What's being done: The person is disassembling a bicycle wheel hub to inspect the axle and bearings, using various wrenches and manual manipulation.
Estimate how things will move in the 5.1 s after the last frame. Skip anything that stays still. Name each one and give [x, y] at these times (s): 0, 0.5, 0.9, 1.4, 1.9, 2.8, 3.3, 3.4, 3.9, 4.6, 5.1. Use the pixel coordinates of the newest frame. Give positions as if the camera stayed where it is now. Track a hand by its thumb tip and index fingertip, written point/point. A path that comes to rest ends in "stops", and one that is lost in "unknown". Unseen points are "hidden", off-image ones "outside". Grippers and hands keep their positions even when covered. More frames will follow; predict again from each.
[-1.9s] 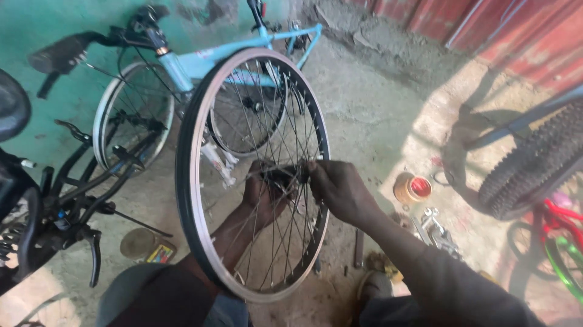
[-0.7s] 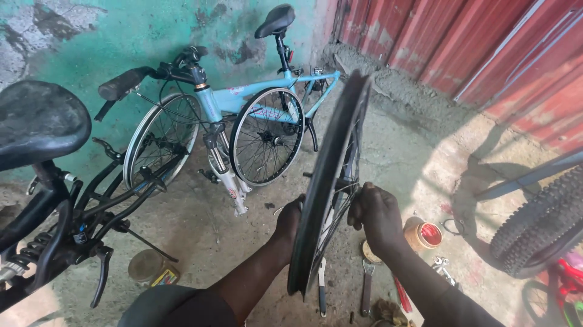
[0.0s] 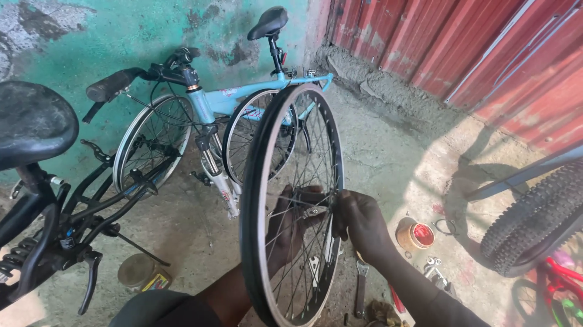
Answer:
spoked bicycle wheel without tire: [294, 205] [297, 198] [316, 205] [293, 206] [291, 205] [295, 212] [302, 218] [306, 222] [307, 223] stops
left hand: [290, 186]/[311, 188] [286, 191]/[301, 189] [303, 193]/[309, 191] [300, 189]/[308, 193] [299, 187]/[307, 194] [305, 189]/[314, 194] [310, 197]/[322, 201] [309, 198]/[322, 203] [309, 202]/[324, 205] [310, 203]/[324, 204] [311, 208]/[324, 208]
right hand: [345, 193]/[337, 221] [348, 185]/[340, 211] [360, 177]/[355, 198] [338, 189]/[333, 208] [338, 203]/[334, 196] [344, 199]/[341, 184] [331, 202]/[333, 196] [334, 208]/[329, 205] [337, 199]/[324, 196] [329, 204]/[342, 200] [329, 210]/[332, 199]

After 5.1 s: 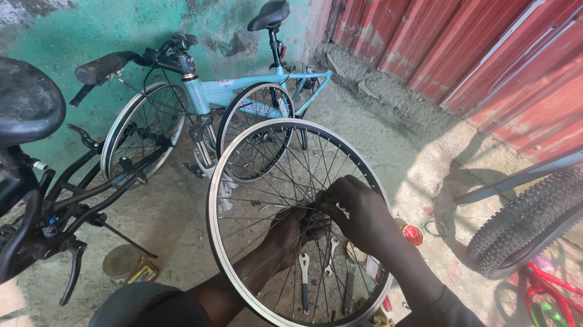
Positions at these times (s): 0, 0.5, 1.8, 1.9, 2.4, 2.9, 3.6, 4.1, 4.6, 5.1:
spoked bicycle wheel without tire: [300, 223] [299, 224] [295, 222] [294, 222] [295, 222] [293, 222] [290, 220] [288, 217] [287, 214] [285, 208]
left hand: [305, 203]/[318, 204] [304, 206]/[315, 206] [299, 203]/[310, 206] [299, 202]/[311, 204] [298, 203]/[312, 204] [298, 201]/[310, 206] [294, 199]/[308, 205] [293, 196]/[306, 202] [293, 193]/[302, 199] [298, 186]/[308, 190]
right hand: [324, 206]/[327, 195] [311, 218]/[320, 207] [315, 216]/[314, 211] [320, 205]/[322, 196] [323, 201]/[330, 187] [326, 207]/[328, 200] [324, 200]/[320, 197] [323, 202]/[322, 198] [325, 206]/[317, 204] [346, 180]/[339, 185]

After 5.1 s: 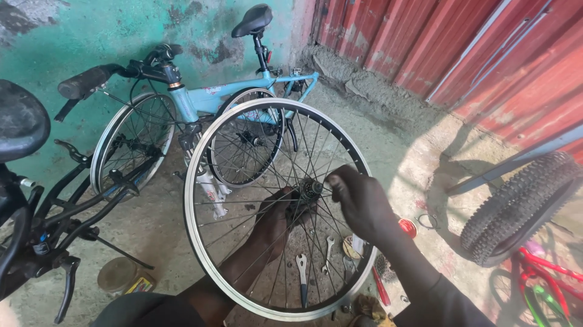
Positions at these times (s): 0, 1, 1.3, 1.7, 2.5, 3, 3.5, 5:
small axle cone nut: [316, 187] [318, 201] [319, 202] [322, 202] [321, 198] [317, 200] stops
left hand: [290, 187]/[301, 190] [289, 191]/[298, 193] [291, 195]/[299, 197] [291, 194]/[299, 198] [288, 194]/[297, 197] [287, 195]/[295, 199] [287, 197]/[296, 201] [289, 198]/[298, 203]
right hand: [335, 177]/[329, 182] [329, 207]/[320, 195] [325, 199]/[334, 203] [328, 196]/[335, 199] [321, 197]/[326, 193] [323, 204]/[320, 197] [322, 203]/[319, 195] [319, 206]/[328, 188]

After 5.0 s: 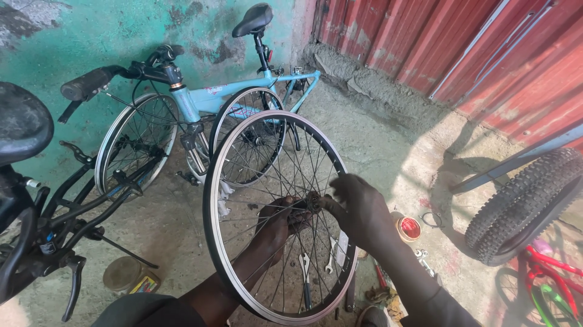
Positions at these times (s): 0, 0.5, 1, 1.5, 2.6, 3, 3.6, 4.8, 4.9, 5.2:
spoked bicycle wheel without tire: [281, 217] [283, 218] [282, 217] [280, 217] [281, 216] [282, 217] [281, 216] [280, 187] [276, 185] [268, 216]
small axle cone nut: [318, 202] [320, 201] [320, 202] [320, 204] [326, 202] [325, 200] [336, 193] [358, 180] [356, 189] hidden
left hand: [289, 196]/[298, 200] [294, 200]/[301, 203] [293, 199]/[301, 203] [291, 200]/[297, 203] [292, 200]/[297, 203] [292, 200]/[297, 203] [288, 195]/[298, 198] [293, 179]/[301, 186] [292, 180]/[298, 188] [287, 205]/[288, 211]
right hand: [318, 205]/[328, 186] [324, 199]/[335, 194] [323, 194]/[342, 206] [323, 205]/[334, 204] [332, 210]/[326, 193] [331, 209]/[328, 197] [342, 197]/[335, 185] [357, 180]/[354, 175] [358, 191]/[357, 187] [373, 241]/[376, 242]

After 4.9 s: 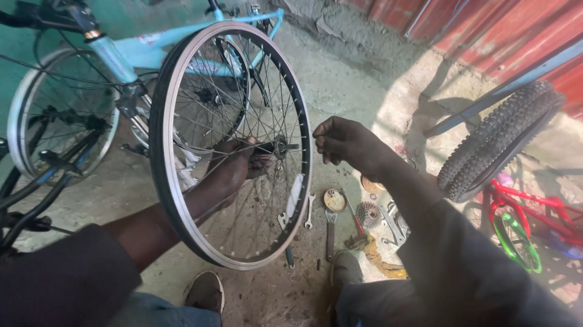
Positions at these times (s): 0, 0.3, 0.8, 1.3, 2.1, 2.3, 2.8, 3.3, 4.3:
spoked bicycle wheel without tire: [231, 146] [231, 181] [226, 193] [228, 201] [247, 193] [277, 191] [294, 204] [298, 195] [291, 197]
round cream jar lid: [334, 201] [334, 201] [334, 201] [313, 195] [294, 194] stops
left hand: [249, 139]/[258, 146] [250, 167]/[253, 173] [242, 190]/[248, 193] [240, 192]/[245, 194] [252, 187]/[252, 186] [264, 178]/[261, 167] [283, 187]/[284, 171] [287, 181]/[286, 167] [287, 189]/[286, 176]
right hand: [319, 143]/[319, 138] [346, 194]/[349, 195] [342, 203]/[348, 211] [325, 203]/[327, 210] [288, 181]/[274, 190] [291, 182]/[279, 189] [293, 200]/[288, 203] [300, 201]/[300, 204] [361, 165]/[334, 173]

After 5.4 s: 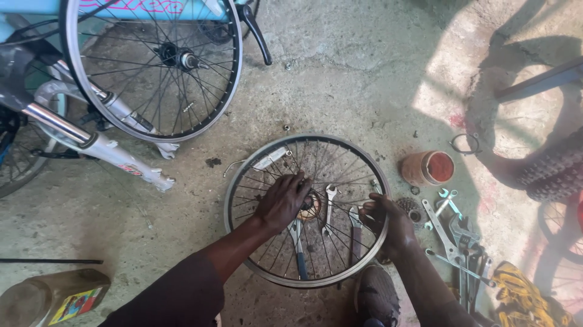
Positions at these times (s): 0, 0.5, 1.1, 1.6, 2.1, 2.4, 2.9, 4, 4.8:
spoked bicycle wheel without tire: [307, 210] [307, 210] [309, 210] [305, 214] [311, 219] [307, 216] [299, 212] [296, 212] [294, 211]
left hand: [310, 199]/[309, 181] [247, 204]/[232, 185] [233, 207]/[245, 219] [230, 208]/[242, 219] [266, 221]/[244, 199] [303, 231]/[287, 200] [299, 229]/[292, 218] [296, 231]/[290, 218] [294, 230]/[287, 218]
right hand: [385, 197]/[372, 195] [382, 206]/[369, 205] [388, 214]/[373, 218] [385, 216]/[370, 220] [388, 219]/[372, 223] [386, 219]/[372, 222] [319, 215]/[317, 205] [315, 209]/[314, 207] [322, 210]/[323, 207]

